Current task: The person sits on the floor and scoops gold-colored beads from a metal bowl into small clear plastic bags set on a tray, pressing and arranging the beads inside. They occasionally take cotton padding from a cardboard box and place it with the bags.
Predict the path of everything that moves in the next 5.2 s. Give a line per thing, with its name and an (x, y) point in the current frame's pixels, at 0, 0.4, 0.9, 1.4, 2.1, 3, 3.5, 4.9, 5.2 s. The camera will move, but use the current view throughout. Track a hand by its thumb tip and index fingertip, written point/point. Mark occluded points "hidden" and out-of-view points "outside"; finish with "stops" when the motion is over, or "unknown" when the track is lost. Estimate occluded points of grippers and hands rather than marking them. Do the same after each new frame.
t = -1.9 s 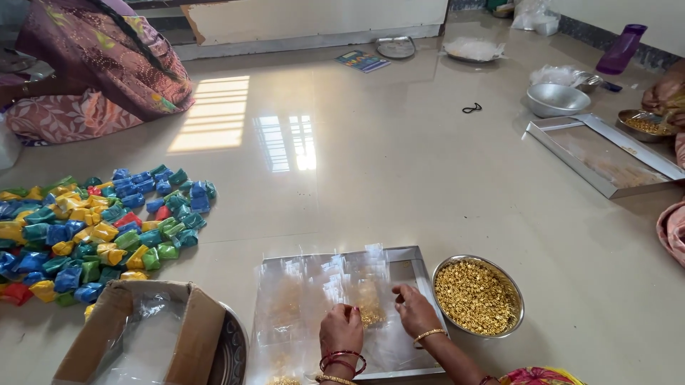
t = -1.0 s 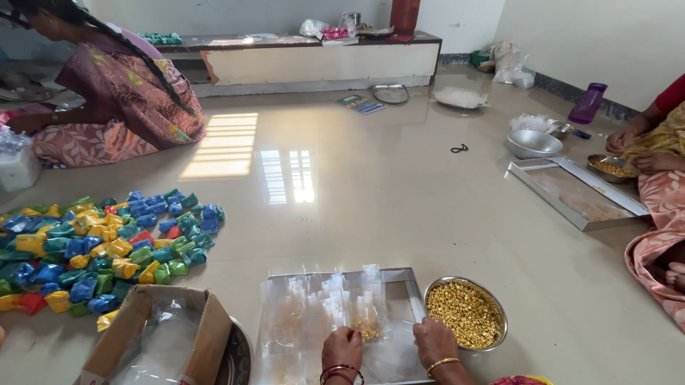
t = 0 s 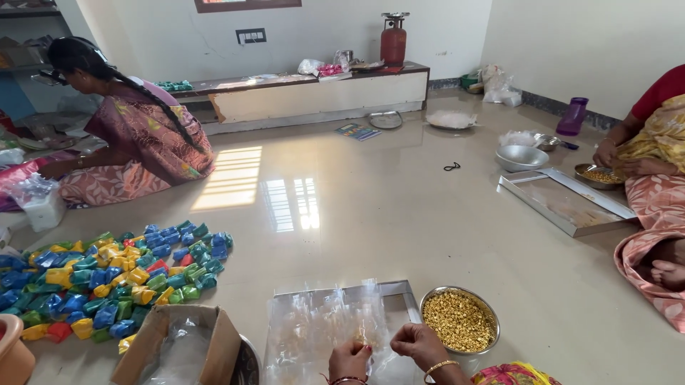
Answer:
small clear plastic bag: (383, 361) (383, 364) (381, 359) (374, 361) (384, 354) (383, 355) (388, 358) (366, 333) (363, 328)
left hand: (369, 346)/(367, 350) (370, 347)/(370, 353) (366, 341)/(366, 350) (364, 337)/(359, 340) (368, 339)/(371, 345) (368, 343)/(366, 350) (374, 346)/(371, 352) (354, 335)/(349, 339) (356, 341)/(353, 344)
right hand: (390, 345)/(393, 343) (393, 352)/(394, 356) (388, 340)/(390, 338) (388, 353)/(385, 349) (404, 312)/(402, 311) (460, 312)/(459, 313) (394, 334)/(392, 332) (379, 333)/(379, 329) (396, 333)/(396, 314)

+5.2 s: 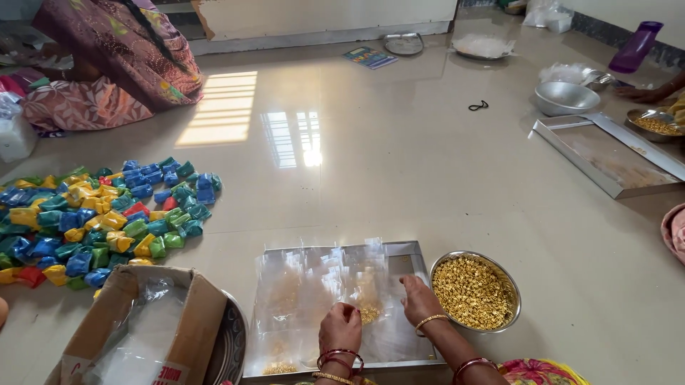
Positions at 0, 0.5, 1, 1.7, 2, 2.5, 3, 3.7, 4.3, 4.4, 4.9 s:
small clear plastic bag: hidden (391, 327) (389, 318) (400, 320) (396, 322) (400, 331) (401, 326) (377, 307) (376, 313) (374, 313) (381, 324)
left hand: (356, 310)/(352, 312) (375, 340)/(372, 331) (372, 335)/(369, 317) (368, 334)/(368, 317) (370, 332)/(372, 321) (373, 330)/(374, 318) (369, 330)/(368, 322) (369, 312)/(370, 318) (377, 321)/(375, 325) (378, 323)/(376, 325) (386, 334)/(381, 337)
right hand: (401, 300)/(402, 279) (392, 339)/(403, 298) (390, 340)/(399, 310) (401, 323)/(419, 305) (398, 339)/(410, 317) (428, 324)/(430, 322) (437, 315)/(435, 317) (396, 305)/(398, 309) (452, 304)/(465, 296) (459, 301)/(465, 295) (479, 268)/(481, 274)

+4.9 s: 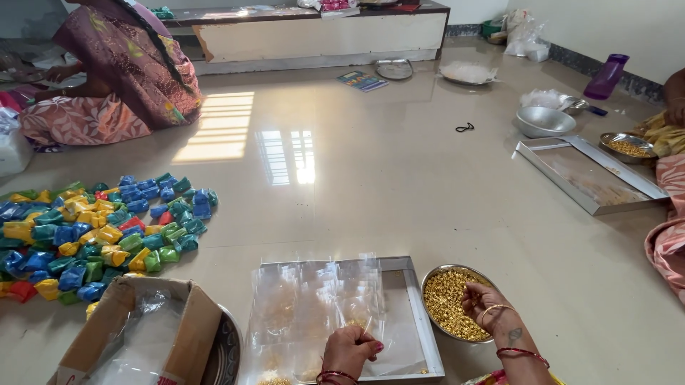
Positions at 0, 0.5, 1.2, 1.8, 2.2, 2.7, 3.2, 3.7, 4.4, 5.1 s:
small clear plastic bag: (374, 335) (387, 349) (394, 363) (395, 367) (394, 367) (385, 360) (376, 337) (357, 323) (362, 301) (364, 303)
left hand: (379, 345)/(374, 348) (383, 358)/(375, 358) (384, 345)/(384, 359) (382, 338)/(388, 356) (382, 338)/(385, 358) (370, 330)/(378, 344) (347, 334)/(354, 327) (360, 350)/(355, 340) (356, 349)/(353, 342) (362, 339)/(366, 337)
right hand: (468, 281)/(469, 287) (389, 331)/(387, 331) (387, 354)/(396, 349) (382, 350)/(393, 359) (380, 338)/(390, 349) (384, 349)/(386, 347) (392, 317)/(389, 321) (368, 336)/(354, 314) (372, 343)/(359, 323) (401, 313)/(398, 311)

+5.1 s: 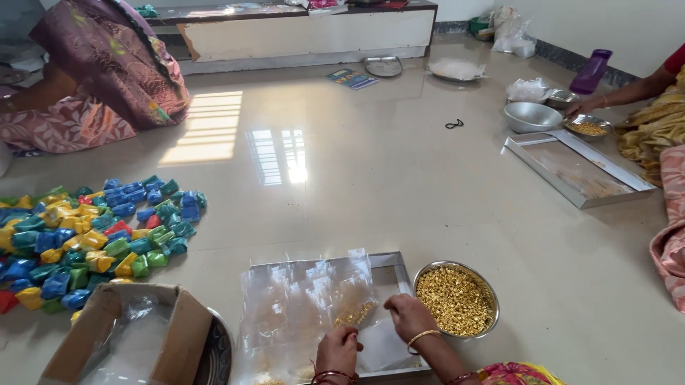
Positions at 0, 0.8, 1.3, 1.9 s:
bunch of empty clear plastic bags: (129, 349) (129, 349) (131, 343) (67, 333)
left hand: (352, 335)/(356, 332) (137, 352)/(100, 354) (156, 356)/(150, 339) (89, 347)/(84, 332)
right hand: (391, 308)/(388, 306) (392, 312)/(392, 311) (392, 317)/(392, 313) (378, 317)/(375, 313)

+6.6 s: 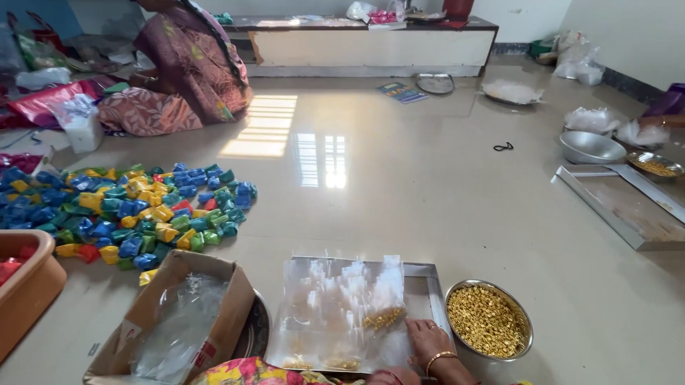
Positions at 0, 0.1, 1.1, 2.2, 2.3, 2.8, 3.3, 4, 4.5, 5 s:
small clear plastic bag: (392, 344) (400, 360) (385, 334) (385, 338) (387, 340) (392, 350) (399, 374) (384, 368) stops
right hand: (410, 360)/(408, 319) (415, 369)/(416, 339) (414, 324)/(413, 323) (479, 324)/(479, 325) (463, 322)/(462, 323) (403, 345)/(400, 343) (407, 364)/(403, 366) (394, 364)/(390, 360) (400, 362)/(391, 356) (401, 359)/(384, 351)

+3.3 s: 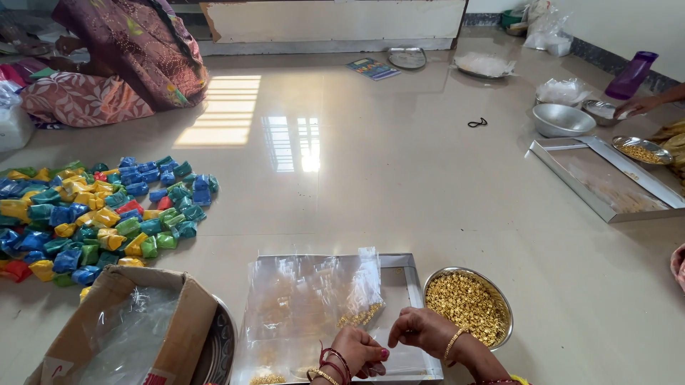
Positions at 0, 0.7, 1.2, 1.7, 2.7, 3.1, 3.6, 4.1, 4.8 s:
small clear plastic bag: (390, 353) (375, 349) (371, 349) (371, 349) (374, 322) (367, 317) (361, 303) (360, 304) (356, 310)
left hand: (386, 350)/(382, 355) (369, 317)/(380, 334) (368, 315)/(382, 332) (368, 315)/(381, 332) (341, 303)/(350, 306) (343, 311)/(347, 315) (355, 326)/(351, 327) (359, 325)/(357, 322) (345, 332)/(350, 326)
right hand: (397, 343)/(393, 345) (385, 344)/(380, 340) (390, 341)/(382, 336) (391, 339)/(374, 332) (387, 312)/(388, 310) (380, 312)/(382, 307) (368, 326)/(382, 286) (367, 327)/(383, 298) (398, 346)/(399, 331)

